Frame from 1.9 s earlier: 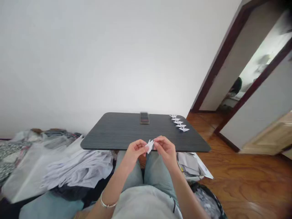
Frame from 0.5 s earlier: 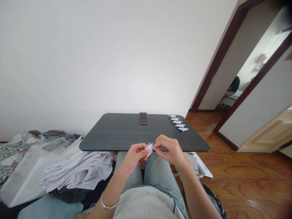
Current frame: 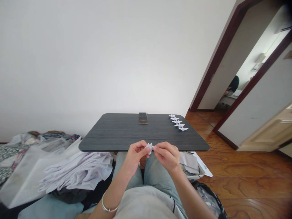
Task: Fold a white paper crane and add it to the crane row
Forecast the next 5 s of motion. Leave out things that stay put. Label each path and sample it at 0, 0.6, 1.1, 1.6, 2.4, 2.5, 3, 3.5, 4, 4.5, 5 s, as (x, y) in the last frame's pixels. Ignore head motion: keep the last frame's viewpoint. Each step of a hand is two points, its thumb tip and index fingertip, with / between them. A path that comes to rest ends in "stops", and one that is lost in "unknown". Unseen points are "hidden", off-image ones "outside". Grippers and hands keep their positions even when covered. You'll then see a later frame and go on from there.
left hand: (152, 148)/(150, 152) (151, 148)/(151, 147) (148, 146)/(148, 145) (148, 147)/(147, 146) (152, 153)/(149, 154) (151, 152)/(150, 153) (150, 149)/(149, 149) (151, 149)/(148, 150) (152, 150)/(148, 151) stops

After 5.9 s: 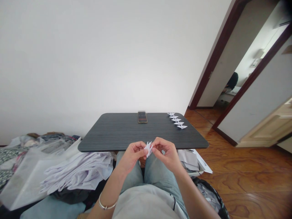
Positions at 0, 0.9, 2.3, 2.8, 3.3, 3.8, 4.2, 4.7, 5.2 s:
right hand: (151, 148)/(151, 150) (155, 147)/(154, 151) (153, 150)/(150, 152) (154, 149)/(152, 153) (154, 149)/(155, 150) (154, 147)/(154, 153) (153, 151)/(153, 155) (153, 151)/(154, 155) (154, 153)/(154, 153)

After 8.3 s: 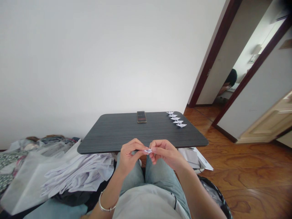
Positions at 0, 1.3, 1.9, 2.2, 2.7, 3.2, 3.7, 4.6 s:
left hand: (147, 151)/(148, 152) (148, 151)/(147, 151) (149, 152)/(147, 153) (150, 152)/(146, 153) (151, 153)/(147, 154) (153, 153)/(148, 155) (151, 150)/(148, 153) (147, 149)/(148, 151)
right hand: (150, 149)/(151, 154) (151, 151)/(151, 151) (155, 151)/(150, 154) (156, 151)/(151, 153) (157, 151)/(152, 154) (158, 153)/(152, 153) (155, 153)/(151, 154) (151, 150)/(152, 154)

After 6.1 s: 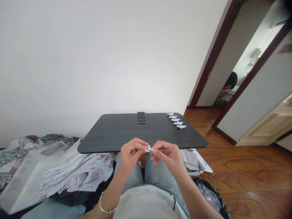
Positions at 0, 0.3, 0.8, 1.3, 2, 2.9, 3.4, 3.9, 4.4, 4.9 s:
right hand: (151, 150)/(152, 153) (150, 150)/(152, 153) (149, 151)/(152, 154) (150, 152)/(152, 156) (152, 150)/(153, 153) (154, 151)/(153, 154) (155, 150)/(159, 146) (158, 143)/(153, 143) (152, 142)/(151, 148) (151, 139)/(150, 146)

